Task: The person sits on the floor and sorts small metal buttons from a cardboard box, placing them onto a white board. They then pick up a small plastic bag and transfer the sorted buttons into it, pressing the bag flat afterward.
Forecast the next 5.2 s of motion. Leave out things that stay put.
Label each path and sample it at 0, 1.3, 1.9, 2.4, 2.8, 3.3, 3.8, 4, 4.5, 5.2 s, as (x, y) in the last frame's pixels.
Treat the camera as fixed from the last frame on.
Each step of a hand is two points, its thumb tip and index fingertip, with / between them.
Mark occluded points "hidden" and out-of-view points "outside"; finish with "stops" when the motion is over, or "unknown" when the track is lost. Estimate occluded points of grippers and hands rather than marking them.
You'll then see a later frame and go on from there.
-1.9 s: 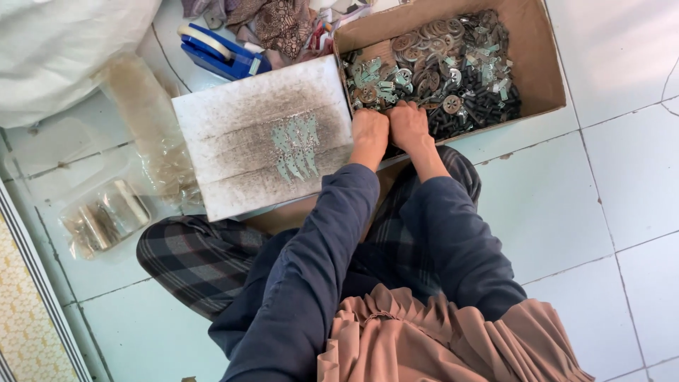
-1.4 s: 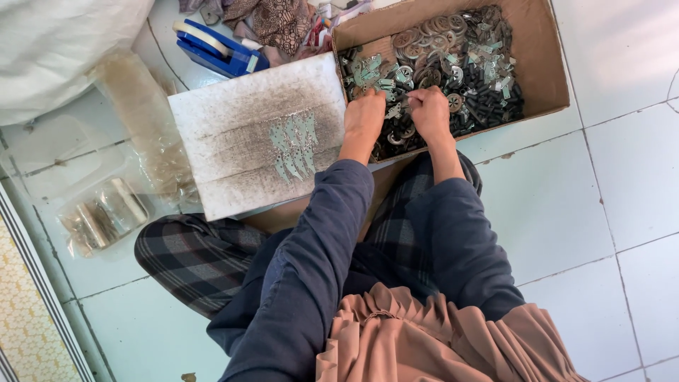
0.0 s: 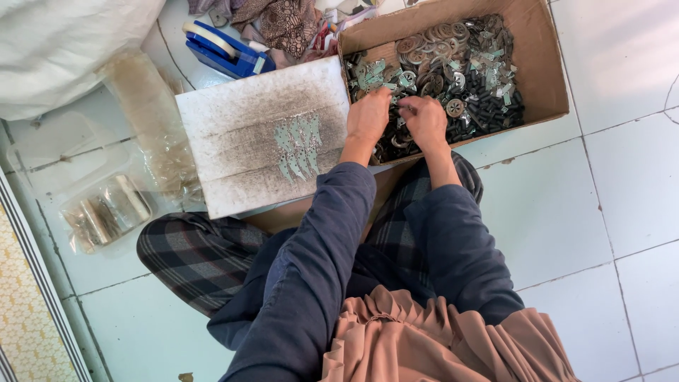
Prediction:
flat perforated metal piece: hidden (404, 97) (401, 94) (394, 92) (349, 135) (325, 158) (324, 159) (323, 158) (324, 161) (325, 165)
left hand: (391, 97)/(387, 100) (380, 83)/(379, 78) (383, 90)/(387, 82) (387, 95)/(391, 89) (344, 142)/(344, 131) (302, 188)/(303, 176) (320, 190)/(320, 178) (320, 189)/(320, 178) (280, 184)/(280, 178) (162, 193)/(165, 183)
right hand: (403, 111)/(400, 102) (407, 97)/(406, 92) (408, 98)/(407, 82) (398, 92)/(398, 85) (352, 134)/(353, 127) (325, 156)/(326, 151) (327, 156)/(331, 149) (326, 157)/(331, 150) (302, 158)/(298, 153) (196, 197)/(203, 179)

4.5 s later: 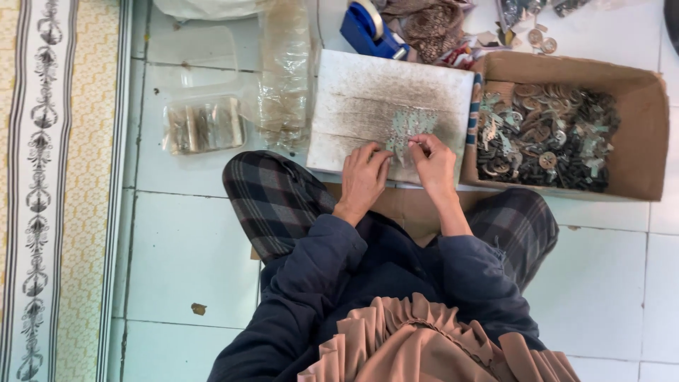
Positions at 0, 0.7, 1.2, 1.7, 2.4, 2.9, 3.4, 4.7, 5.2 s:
small clear plastic bag: hidden (279, 92) (278, 97) (367, 75) (350, 124) (354, 134) (375, 154) (402, 134) (396, 131)
flat perforated metal piece: (431, 125) (431, 125) (431, 125) (431, 125) (431, 125) (431, 125) (431, 125) (456, 129) hidden
left hand: (389, 160)/(391, 155) (271, 127)/(275, 121) (255, 127)/(250, 110) (316, 139)/(315, 139) (347, 150)/(340, 156) (374, 183)/(365, 158) (388, 175)/(384, 146) (392, 101)/(398, 96) (373, 92)/(390, 93)
right hand: (413, 146)/(411, 141) (291, 145)/(302, 132) (307, 115)/(303, 104) (403, 62)/(406, 29) (356, 173)/(359, 166) (366, 186)/(369, 187) (384, 189)/(388, 186) (462, 127)/(482, 119) (435, 124)/(440, 111)

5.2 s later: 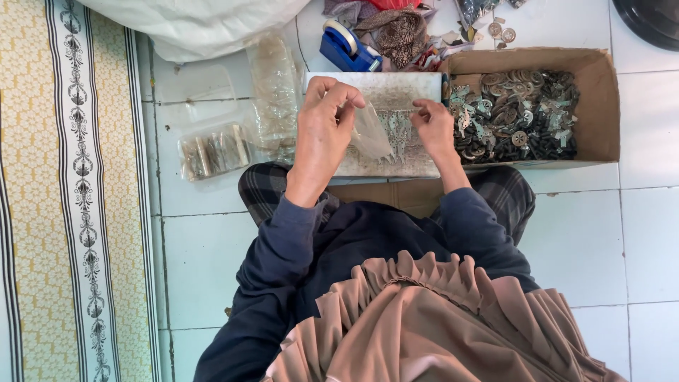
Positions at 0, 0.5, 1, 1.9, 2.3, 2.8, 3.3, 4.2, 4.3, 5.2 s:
small clear plastic bag: (369, 132) (359, 134) (363, 136) (359, 143) (359, 138) (351, 142) (354, 135) (354, 131) (359, 135) (361, 137)
flat perforated metal piece: hidden hidden hidden (408, 148) (410, 124) hidden hidden hidden hidden hidden
flat perforated metal piece: hidden (412, 124) (376, 110) hidden hidden hidden hidden hidden hidden hidden
flat perforated metal piece: (401, 150) (401, 150) (401, 150) (401, 150) (401, 150) (401, 150) (400, 148) (398, 144) (398, 143) (380, 120)
left hand: (346, 103)/(358, 103) (339, 110)/(353, 105) (347, 112)/(358, 104) (333, 127)/(363, 129) (335, 121)/(358, 110) (323, 140)/(346, 120) (330, 130)/(347, 113) (329, 133)/(344, 107) (335, 135)/(348, 111) (341, 130)/(353, 111)
right hand: (411, 115)/(414, 104) (411, 126)/(418, 114) (383, 110)/(385, 98) (401, 156)/(406, 140) (417, 120)/(426, 110) (419, 107)/(417, 97) (399, 126)/(407, 122) (397, 122)/(399, 115) (394, 139)/(401, 132) (382, 123)/(386, 115)

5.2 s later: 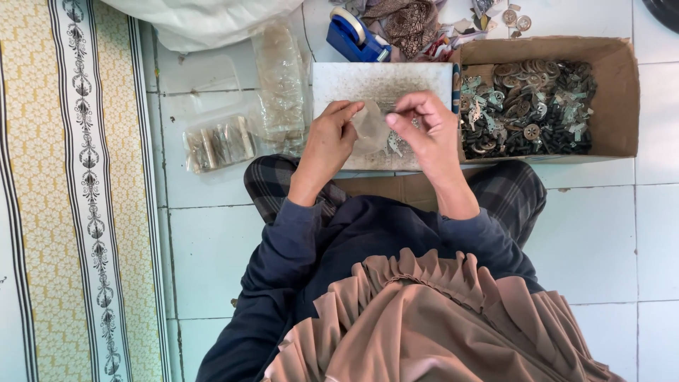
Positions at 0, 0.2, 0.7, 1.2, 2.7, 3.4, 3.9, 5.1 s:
flat perforated metal piece: hidden hidden (403, 115) (397, 92) hidden hidden hidden hidden
left hand: (347, 122)/(360, 102) (330, 120)/(343, 97) (337, 124)/(348, 100) (347, 120)/(359, 94) (348, 131)/(360, 100) (347, 127)/(360, 93) stops
right hand: (390, 115)/(395, 107) (401, 94)/(401, 86) (399, 122)/(404, 107) (400, 87)/(406, 69) (397, 137)/(403, 115) (391, 130)/(395, 122) (380, 146)/(387, 139) (396, 126)/(404, 119)

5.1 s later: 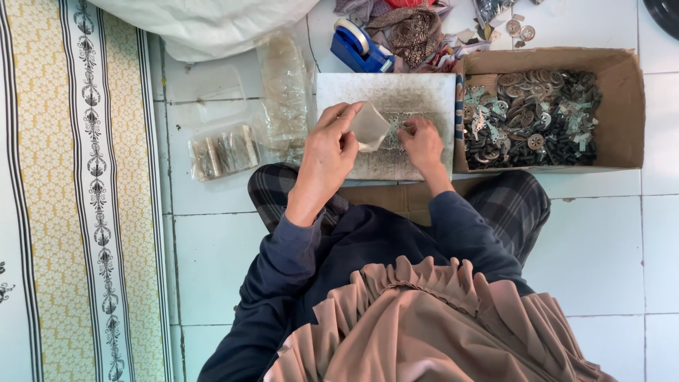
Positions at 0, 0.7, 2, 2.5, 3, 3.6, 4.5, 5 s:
small clear plastic bag: (369, 127) (376, 135) (369, 134) (371, 129) (359, 139) (373, 94) (381, 151) (380, 151)
left hand: (347, 134)/(359, 104) (351, 136)/(368, 113) (345, 138)/(357, 110) (345, 134)/(357, 108) (343, 122)/(345, 94) (326, 131)/(327, 114) (358, 158)/(355, 153) (359, 161)/(356, 154)
right hand: (399, 133)/(407, 126) (397, 126)/(402, 125) (387, 122)/(398, 120) (389, 101)/(407, 72) (365, 128)/(369, 125) (390, 67)/(400, 78) (410, 169)/(395, 162) (395, 130)/(385, 118)

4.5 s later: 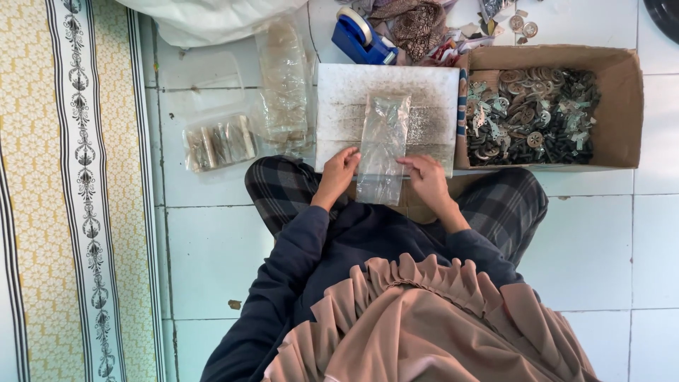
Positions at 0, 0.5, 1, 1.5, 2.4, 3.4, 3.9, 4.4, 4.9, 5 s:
small clear plastic bag: (383, 149) (382, 148) (380, 150) (379, 150) (383, 135) (384, 134) (387, 137) (389, 137) (399, 139) (395, 142)
left hand: (359, 156)/(357, 150) (360, 159)/(357, 152) (359, 160)/(356, 152) (360, 161)/(355, 153) (363, 167)/(359, 166) (345, 160)/(350, 153) (359, 184)/(377, 164) (375, 158)/(389, 148) (393, 136)/(403, 130) (385, 158)/(389, 152)
right hand: (411, 168)/(397, 160) (397, 127)/(387, 115) (396, 129)/(390, 115) (381, 123)/(383, 106) (387, 107)/(387, 88) (398, 179)/(393, 160) (398, 181)/(392, 163) (399, 164)/(392, 151) (421, 131)/(413, 122) (416, 153)/(407, 145)

